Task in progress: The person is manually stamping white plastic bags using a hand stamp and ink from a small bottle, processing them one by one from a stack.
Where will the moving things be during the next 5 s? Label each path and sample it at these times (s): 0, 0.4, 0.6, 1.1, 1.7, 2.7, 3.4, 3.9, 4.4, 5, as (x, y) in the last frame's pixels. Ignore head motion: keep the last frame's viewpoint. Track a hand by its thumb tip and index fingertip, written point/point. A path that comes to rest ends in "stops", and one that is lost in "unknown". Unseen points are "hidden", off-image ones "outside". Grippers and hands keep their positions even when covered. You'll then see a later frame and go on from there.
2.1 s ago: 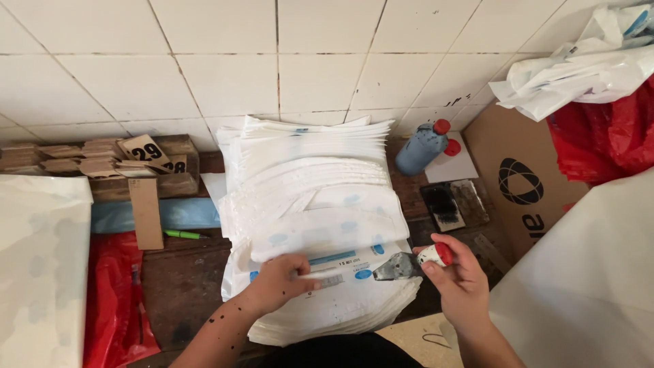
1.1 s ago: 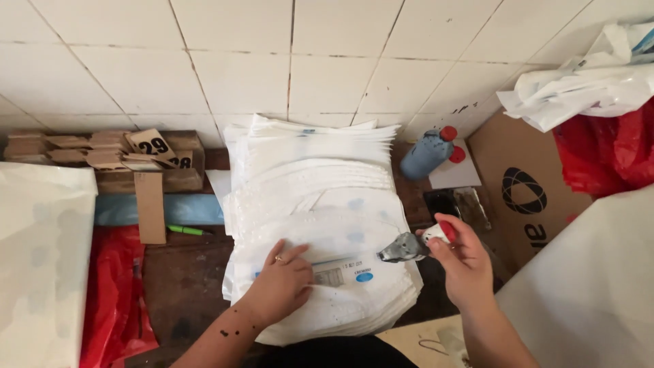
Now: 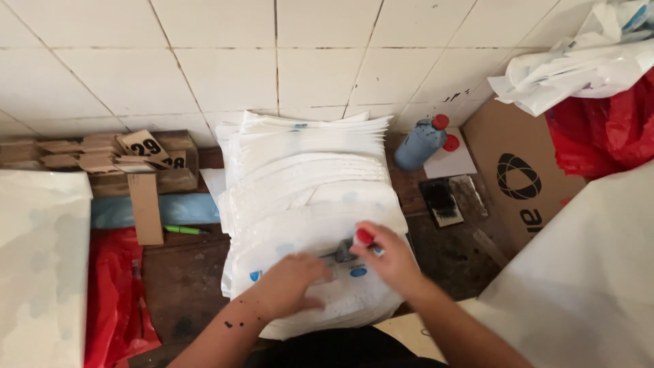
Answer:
hand stamp with red cap: (354, 245) (466, 181) (456, 189) (453, 183) (361, 255) (365, 268) (407, 251) (418, 261) (416, 262) (384, 266)
white plastic bag with blue print: hidden (327, 272) (328, 269) (326, 240) (324, 220) hidden hidden hidden hidden hidden
white plastic bag with blue print: hidden hidden hidden hidden (324, 277) (323, 240) (323, 228) hidden hidden hidden
white plastic bag with blue print: hidden hidden hidden hidden hidden (326, 279) (328, 269) (329, 267) (329, 263) (329, 251)
left hand: (319, 301)/(326, 279) (308, 292)/(314, 288) (288, 292)/(311, 284) (291, 254)/(289, 252) (292, 243)/(279, 215) (295, 257)/(297, 260) (308, 299)/(312, 289) (314, 288)/(308, 291) (308, 286)/(303, 287) (317, 279)/(300, 286)
right hand: (356, 251)/(361, 228) (471, 181)/(480, 162) (461, 187)/(468, 168) (455, 182)/(461, 164) (361, 264)/(365, 242) (365, 278)/(371, 254) (421, 247)/(425, 228) (435, 259)/(439, 238) (433, 260)/(437, 240) (387, 273)/(398, 249)

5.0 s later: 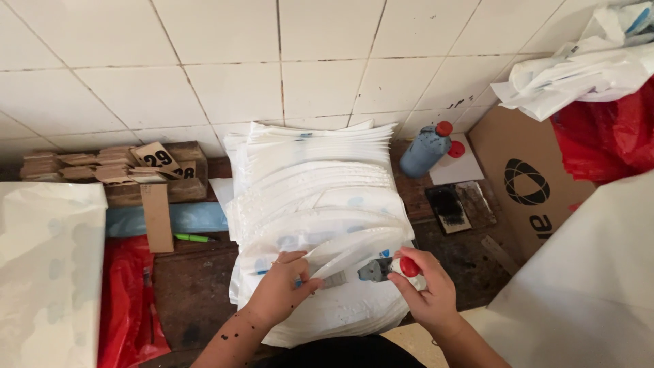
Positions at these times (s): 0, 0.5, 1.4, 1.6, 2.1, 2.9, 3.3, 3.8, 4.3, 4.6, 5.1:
hand stamp with red cap: (387, 269) (361, 258) (428, 260) (425, 262) (433, 259) (405, 280) (398, 268) (369, 263) (410, 210) (472, 181) (456, 186)
white plastic bag with blue print: hidden hidden (336, 268) (335, 268) (336, 274) (337, 275) (338, 274) (335, 242) (334, 226) (339, 223) hidden
left hand: (320, 282)/(304, 289) (320, 300)/(327, 301) (323, 292)/(314, 287) (332, 297)/(307, 290) (326, 296)/(316, 292) (328, 297)/(312, 292) (336, 313)/(315, 292) (316, 259)/(311, 261) (309, 236)/(304, 233) (328, 281)/(323, 233) (302, 322)/(309, 299)
right hand: (390, 276)/(400, 251) (359, 266)/(363, 242) (443, 261)/(449, 238) (441, 265)/(447, 238) (453, 259)/(456, 235) (421, 255)/(403, 251) (413, 246)/(397, 245) (369, 271)/(371, 250) (419, 209)/(432, 186) (478, 180)/(486, 162) (460, 185)/(464, 168)

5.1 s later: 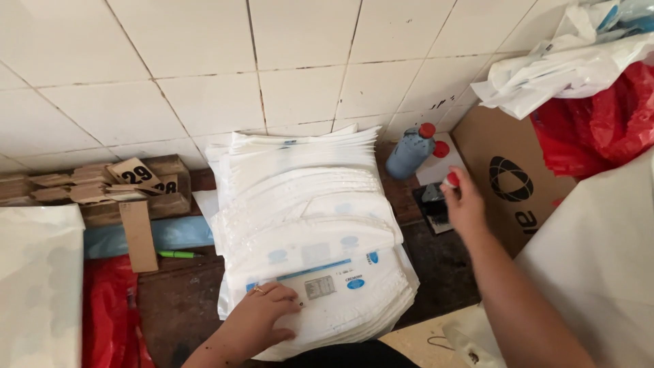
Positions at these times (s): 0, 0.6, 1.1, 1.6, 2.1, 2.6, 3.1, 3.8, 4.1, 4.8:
hand stamp with red cap: (440, 188) (440, 222) (422, 259) (416, 267) (415, 265) (412, 271) (349, 268) (362, 268) (358, 255) (443, 188)
white plastic bag with blue print: (321, 286) (319, 288) (319, 295) (322, 282) (323, 280) (322, 274) (320, 240) hidden hidden hidden
left hand: (292, 336)/(299, 312) (261, 317)/(263, 322) (271, 320)/(270, 313) (307, 300)/(302, 300) (321, 293)/(307, 284) (311, 285)/(309, 288) (295, 268)/(317, 244) (270, 254)/(271, 245) (304, 326)/(313, 299) (272, 327)/(275, 318)
right hand: (444, 187)/(448, 170) (456, 221)/(460, 198) (440, 256)/(441, 234) (436, 264)/(437, 240) (435, 262)/(437, 239) (427, 272)/(431, 246) (347, 276)/(349, 252) (364, 274)/(365, 252) (357, 257)/(358, 235) (446, 190)/(451, 172)

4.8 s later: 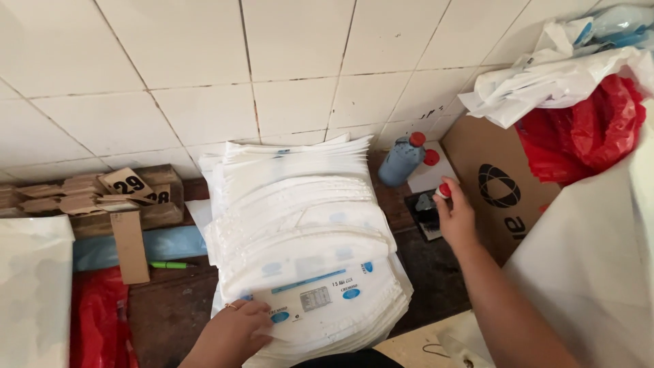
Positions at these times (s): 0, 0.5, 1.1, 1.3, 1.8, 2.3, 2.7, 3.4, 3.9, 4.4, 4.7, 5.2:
hand stamp with red cap: (434, 196) (438, 188) (410, 270) (374, 288) (351, 267) (395, 273) (400, 278) (396, 282) (388, 280) (369, 265) (351, 276) (372, 242)
white plastic bag with blue print: (315, 297) (314, 290) (313, 294) (313, 279) (307, 262) hidden hidden hidden hidden hidden hidden hidden
white plastic bag with blue print: hidden hidden hidden hidden (316, 302) (316, 300) (319, 299) (319, 299) (320, 294) (313, 274) (311, 252) (312, 242)
left hand: (267, 339)/(269, 329) (263, 313)/(265, 314) (286, 320)/(258, 320) (285, 306)/(258, 319) (286, 351)/(294, 323) (286, 323)/(266, 321) (288, 312)/(281, 312) (297, 321)/(275, 312) (302, 319)/(269, 310) (311, 329)/(296, 281) (280, 268)/(276, 266) (292, 288)/(273, 248)
right hand: (437, 197)/(442, 180) (442, 188)/(451, 170) (424, 268)/(425, 242) (381, 295)/(382, 267) (353, 269)/(355, 246) (411, 274)/(414, 248) (414, 280)/(418, 254) (411, 284)/(415, 258) (409, 265)/(401, 254) (386, 245)/(372, 238) (352, 281)/(353, 257) (378, 236)/(381, 214)

